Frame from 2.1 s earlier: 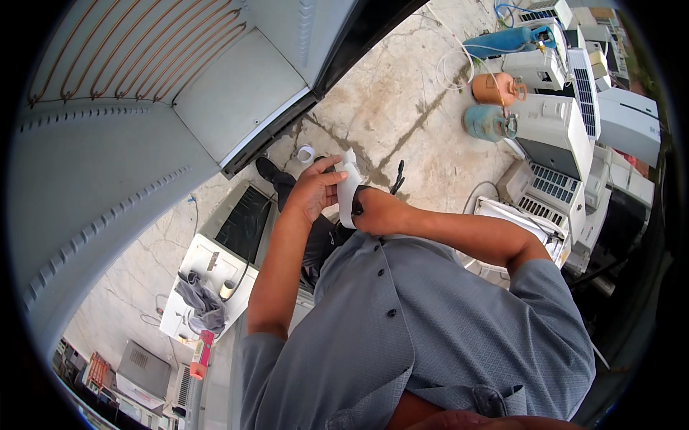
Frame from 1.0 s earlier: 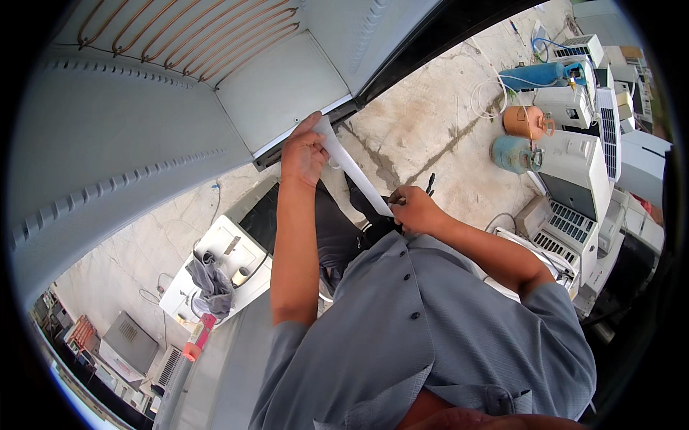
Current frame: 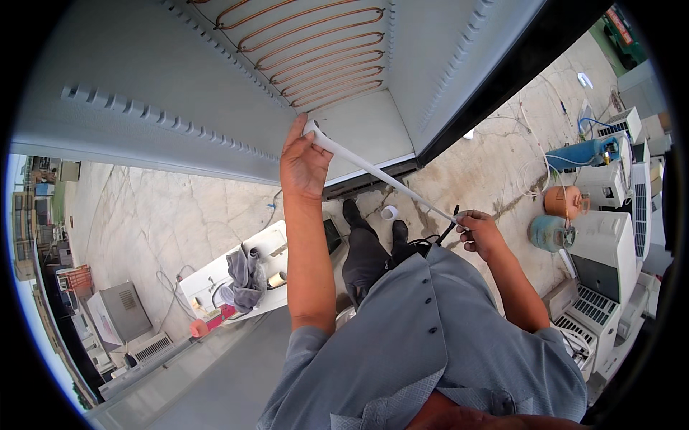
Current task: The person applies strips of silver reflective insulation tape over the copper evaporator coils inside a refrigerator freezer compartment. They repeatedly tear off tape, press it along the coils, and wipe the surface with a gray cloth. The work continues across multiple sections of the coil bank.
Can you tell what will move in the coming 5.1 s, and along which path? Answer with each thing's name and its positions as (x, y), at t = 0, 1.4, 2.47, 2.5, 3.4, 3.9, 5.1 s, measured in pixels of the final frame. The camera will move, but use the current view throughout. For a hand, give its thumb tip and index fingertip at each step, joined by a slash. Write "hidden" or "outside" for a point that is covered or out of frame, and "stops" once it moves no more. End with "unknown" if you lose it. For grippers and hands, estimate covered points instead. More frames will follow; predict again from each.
silver foil tape strip: (377, 172) (431, 183) (401, 32) (388, 26) outside outside outside
left hand: (309, 133)/(304, 113) (327, 160)/(331, 149) (229, 2)/outside (227, 4)/outside (158, 25)/(158, 22) outside (203, 19)/(203, 20)
right hand: (461, 219)/(458, 219) (510, 196)/(517, 187) (582, 162)/(588, 157) (583, 156)/(590, 150) outside outside outside

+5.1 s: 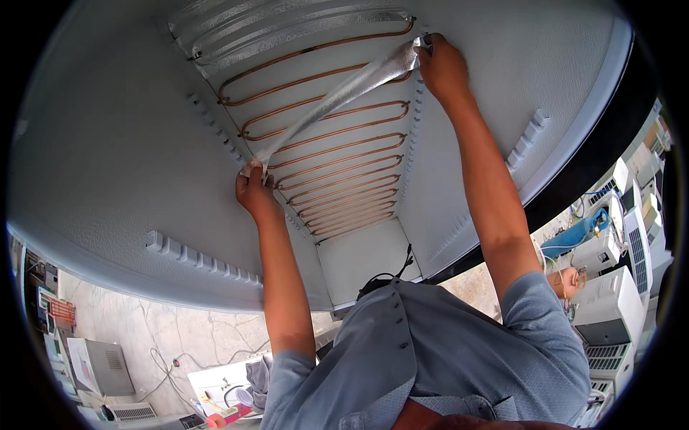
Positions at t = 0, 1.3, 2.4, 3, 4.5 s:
silver foil tape strip: (334, 99) (305, 60) stops
left hand: (255, 162)/(254, 162) (212, 87)/(219, 93) (214, 88)/(229, 92) (213, 87)/(222, 92) (214, 86)/(230, 89)
right hand: (419, 46)/(425, 45) (400, 35)/(411, 38) (408, 30)/(416, 33) stops

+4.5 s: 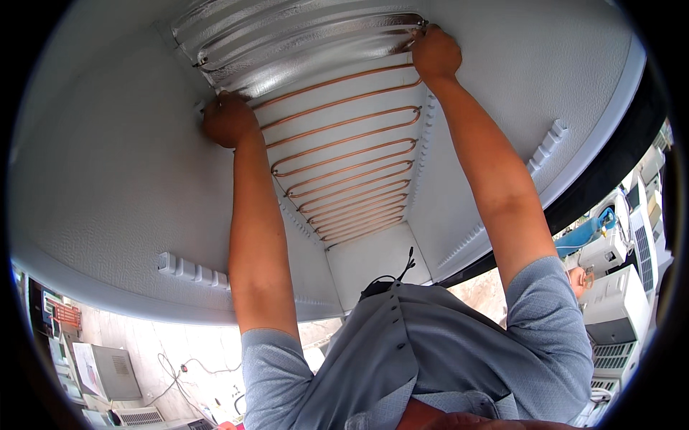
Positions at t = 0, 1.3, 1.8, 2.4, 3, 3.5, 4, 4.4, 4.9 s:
silver foil tape strip: (318, 60) (315, 67) (313, 58) (289, 63) (307, 64) (319, 60) (310, 58) (324, 58) (287, 67)
left hand: (222, 92)/(238, 95) (223, 98)/(219, 102) (285, 73)/(287, 62) (268, 79)/(274, 70) (257, 86)/(266, 78) (230, 96)/(236, 90) (302, 67)/(308, 56) (246, 83)/(244, 81) (258, 65)/(246, 73)
right hand: (417, 33)/(427, 39) (418, 32)/(426, 26) (337, 63)/(330, 57) (304, 71)/(294, 67) (339, 53)/(328, 50) (409, 37)/(397, 25) (328, 60)/(320, 55) (414, 36)/(409, 30) (295, 59)/(311, 48)

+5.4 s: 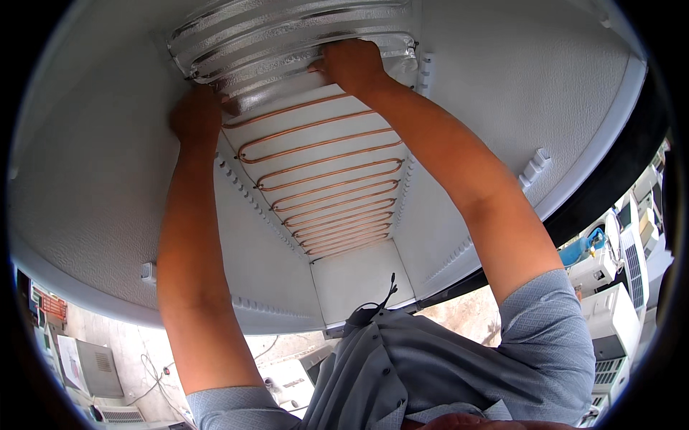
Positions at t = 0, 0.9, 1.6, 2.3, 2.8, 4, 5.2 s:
silver foil tape strip: (301, 82) (309, 75) (293, 84) (310, 77) (312, 77) (313, 74) (303, 80)
left hand: (223, 95)/(206, 101) (290, 71)/(287, 68) (272, 88)/(270, 85) (228, 100)/(226, 96) (225, 98)/(222, 94) (279, 85)/(279, 82) (285, 84)/(279, 82)
right hand: (314, 70)/(333, 64) (339, 62)/(335, 59) (314, 78)/(308, 75) (399, 53)/(394, 47) (404, 49)/(406, 47) (357, 70)/(352, 66) (328, 77)/(328, 73)

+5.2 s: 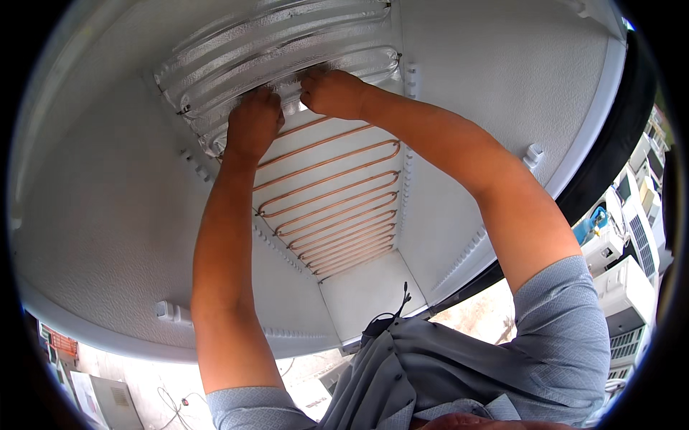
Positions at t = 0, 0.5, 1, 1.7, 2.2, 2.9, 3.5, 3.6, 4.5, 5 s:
silver foil tape strip: (293, 104) (305, 94) (314, 91) (327, 94) (291, 107) (265, 113) (287, 107) (285, 109) hidden hidden
left hand: (276, 110)/(270, 109) (273, 109)/(270, 108) (272, 108)/(266, 107) (316, 121)/(322, 106) (336, 190)/(335, 173) (362, 380)/(361, 378) (357, 391)/(355, 388) (358, 391)/(357, 389) (335, 423)/(332, 422) (323, 427)/(319, 429)
right hand: (318, 98)/(317, 95) (356, 87)/(353, 82) (383, 76)/(381, 74) (385, 98)/(377, 82) (321, 98)/(318, 93) (285, 107)/(287, 104) (249, 122)/(250, 120) (245, 123)/(246, 121) unknown

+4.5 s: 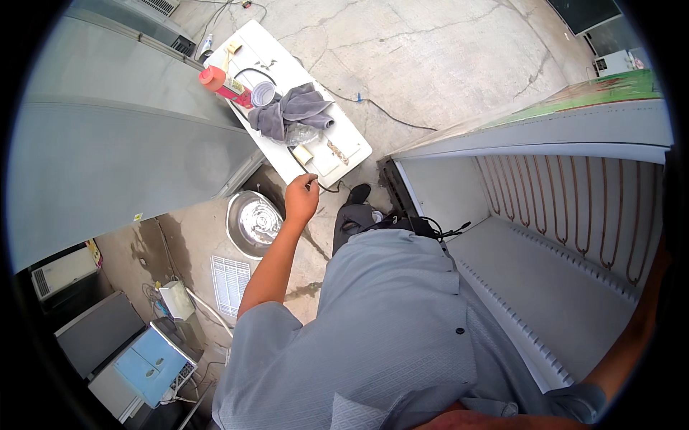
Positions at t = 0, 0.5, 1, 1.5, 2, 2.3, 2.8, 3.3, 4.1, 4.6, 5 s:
gray cloth: (291, 112) (291, 112) (292, 108) (292, 109) (570, 246) (651, 245) (623, 172) (620, 176) (615, 189) (606, 264) (601, 252)
left hand: (315, 181)/(315, 177) (298, 162)/(290, 155) (280, 132)/(251, 135) (265, 117)/(255, 107) (518, 267)/(554, 217) (590, 239)/(628, 228) unknown

